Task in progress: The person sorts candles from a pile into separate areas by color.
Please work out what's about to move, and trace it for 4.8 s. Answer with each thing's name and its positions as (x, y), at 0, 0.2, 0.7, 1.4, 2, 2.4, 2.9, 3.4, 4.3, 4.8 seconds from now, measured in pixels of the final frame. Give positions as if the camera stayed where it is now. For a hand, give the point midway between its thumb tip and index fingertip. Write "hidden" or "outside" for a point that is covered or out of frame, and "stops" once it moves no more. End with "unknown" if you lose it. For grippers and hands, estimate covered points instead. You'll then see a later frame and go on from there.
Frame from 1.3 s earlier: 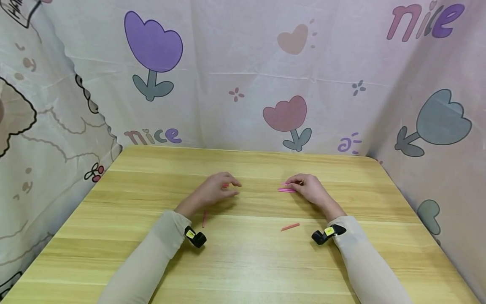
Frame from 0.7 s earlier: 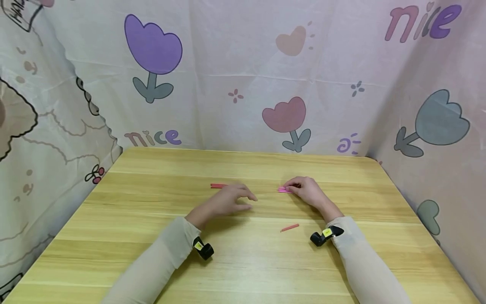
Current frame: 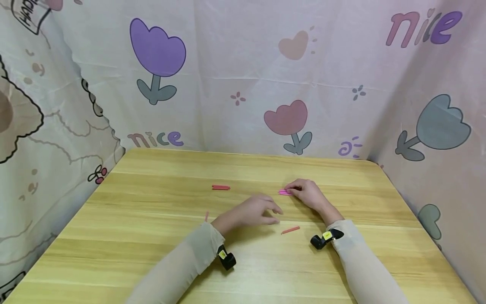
red candle: (291, 230) (291, 230) (291, 230) (290, 228) (290, 232) (289, 235) (288, 238) (289, 238) (285, 229) (275, 214)
left hand: (277, 221) (283, 225) (289, 233) (288, 233) (282, 233) (283, 238) (281, 242) (284, 242) (281, 232) (271, 218)

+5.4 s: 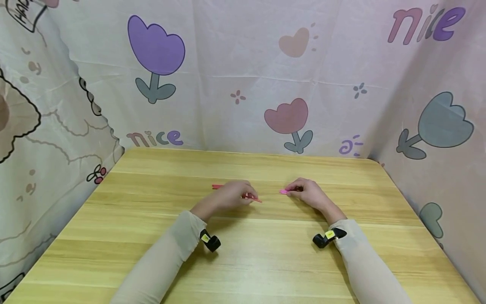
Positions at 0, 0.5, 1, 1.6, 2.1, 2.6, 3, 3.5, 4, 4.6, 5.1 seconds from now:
red candle: (253, 198) (240, 191) (232, 184) (225, 179) (222, 180) (222, 184) stops
left hand: (250, 203) (237, 196) (230, 187) (222, 183) (219, 182) (218, 183) (217, 184) stops
right hand: (282, 193) (282, 193) (281, 193) (279, 188) (256, 197) (240, 200) (225, 205) (211, 210) (202, 217) (199, 223) (204, 225)

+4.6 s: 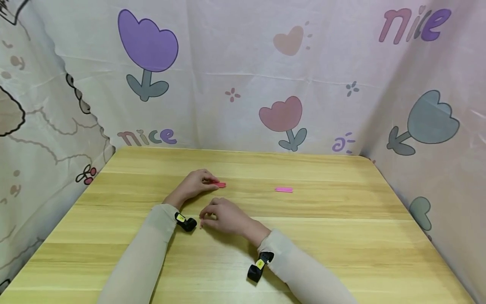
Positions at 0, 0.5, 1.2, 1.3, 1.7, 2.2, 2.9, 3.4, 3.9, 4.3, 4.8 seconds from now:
pink candle: (202, 220) (207, 220) (212, 219) (213, 219) (214, 220) (220, 214) (236, 201) (246, 191) (263, 185) (273, 182) (282, 182)
right hand: (195, 223) (200, 225) (205, 222) (206, 223) (207, 224) (213, 218) (226, 204) (237, 193) (253, 188) (264, 185) (273, 184)

